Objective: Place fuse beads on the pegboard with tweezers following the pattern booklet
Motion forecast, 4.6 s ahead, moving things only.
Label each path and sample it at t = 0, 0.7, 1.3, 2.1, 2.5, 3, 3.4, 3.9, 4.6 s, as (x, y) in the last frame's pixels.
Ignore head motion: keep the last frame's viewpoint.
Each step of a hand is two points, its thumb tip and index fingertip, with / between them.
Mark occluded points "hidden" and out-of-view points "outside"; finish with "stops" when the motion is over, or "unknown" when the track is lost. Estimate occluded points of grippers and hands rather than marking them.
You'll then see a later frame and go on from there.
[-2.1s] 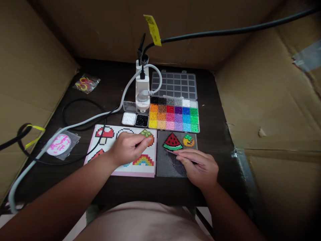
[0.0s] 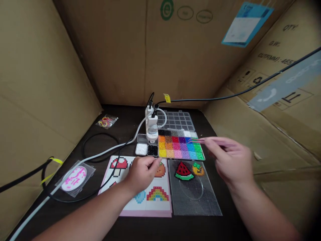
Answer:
pink tweezers: (212, 157) (177, 144) (178, 143) (176, 143) (174, 143) (174, 143) (178, 142) stops

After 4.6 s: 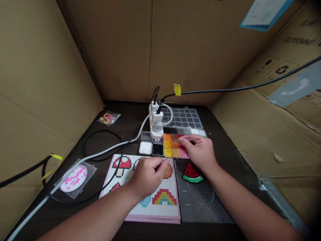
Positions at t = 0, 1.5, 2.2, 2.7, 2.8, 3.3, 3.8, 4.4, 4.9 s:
pink tweezers: (187, 140) (239, 181) (238, 182) (238, 182) (238, 181) (241, 180) (229, 146) (189, 140) (187, 140)
right hand: (179, 137)/(180, 139) (230, 177)/(226, 176) (229, 177)/(225, 176) (228, 177)/(226, 176) (229, 177)/(226, 176) (233, 175)/(231, 174) (217, 142)/(217, 142) (179, 138)/(181, 139) (177, 138)/(179, 140)

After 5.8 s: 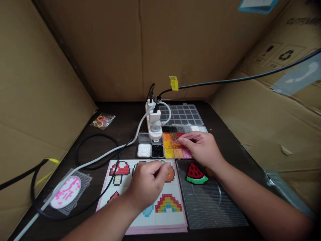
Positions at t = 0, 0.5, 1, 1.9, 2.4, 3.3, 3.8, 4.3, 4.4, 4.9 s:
pink tweezers: (187, 139) (240, 137) (250, 175) (244, 175) (244, 175) (245, 175) (223, 143) (186, 138) stops
right hand: (178, 138)/(179, 139) (225, 136)/(224, 137) (241, 169)/(237, 172) (233, 170)/(230, 172) (234, 170)/(231, 171) (234, 171)/(232, 171) (211, 143)/(211, 142) (176, 138)/(177, 139) (176, 138)/(177, 139) (174, 136)/(174, 137)

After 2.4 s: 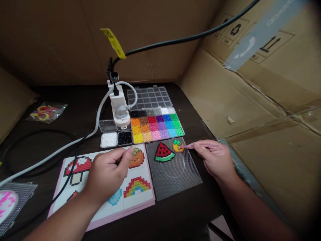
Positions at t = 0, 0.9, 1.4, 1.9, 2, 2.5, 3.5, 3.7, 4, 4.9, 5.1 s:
pink tweezers: (201, 146) (201, 146) (182, 120) (151, 120) (151, 121) (151, 119) (152, 118) stops
left hand: (133, 150)/(125, 171) (133, 150)/(125, 171) (131, 149)/(120, 169) stops
right hand: (193, 143)/(192, 145) (193, 144)/(192, 144) (171, 121)/(173, 121) (141, 122)/(144, 123) (140, 122)/(143, 123) (138, 120)/(141, 121) (141, 119)/(144, 121) stops

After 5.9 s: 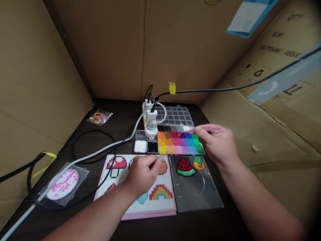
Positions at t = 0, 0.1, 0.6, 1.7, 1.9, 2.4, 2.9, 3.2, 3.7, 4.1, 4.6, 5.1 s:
pink tweezers: (202, 131) (211, 133) (228, 168) (225, 168) stops
right hand: (194, 127)/(193, 129) (205, 131)/(204, 132) (221, 164)/(219, 166) (218, 164)/(216, 165) (219, 164)/(216, 165) (218, 165)/(216, 166) (217, 165)/(215, 166) stops

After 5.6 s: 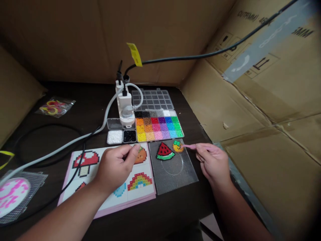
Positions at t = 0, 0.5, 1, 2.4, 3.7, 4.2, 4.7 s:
pink tweezers: (202, 148) (167, 118) (158, 120) (155, 121) (206, 117) (200, 145) (198, 148)
left hand: (139, 148)/(133, 165) (138, 146)/(129, 165) (138, 146)/(126, 163) (139, 146)/(126, 163) (138, 147)/(127, 164) (139, 147)/(132, 166) (138, 147)/(131, 165)
right hand: (197, 145)/(194, 147) (160, 117)/(162, 119) (149, 120)/(150, 123) (146, 121)/(147, 123) (199, 116)/(197, 118) (194, 143)/(191, 145) (193, 146)/(190, 147)

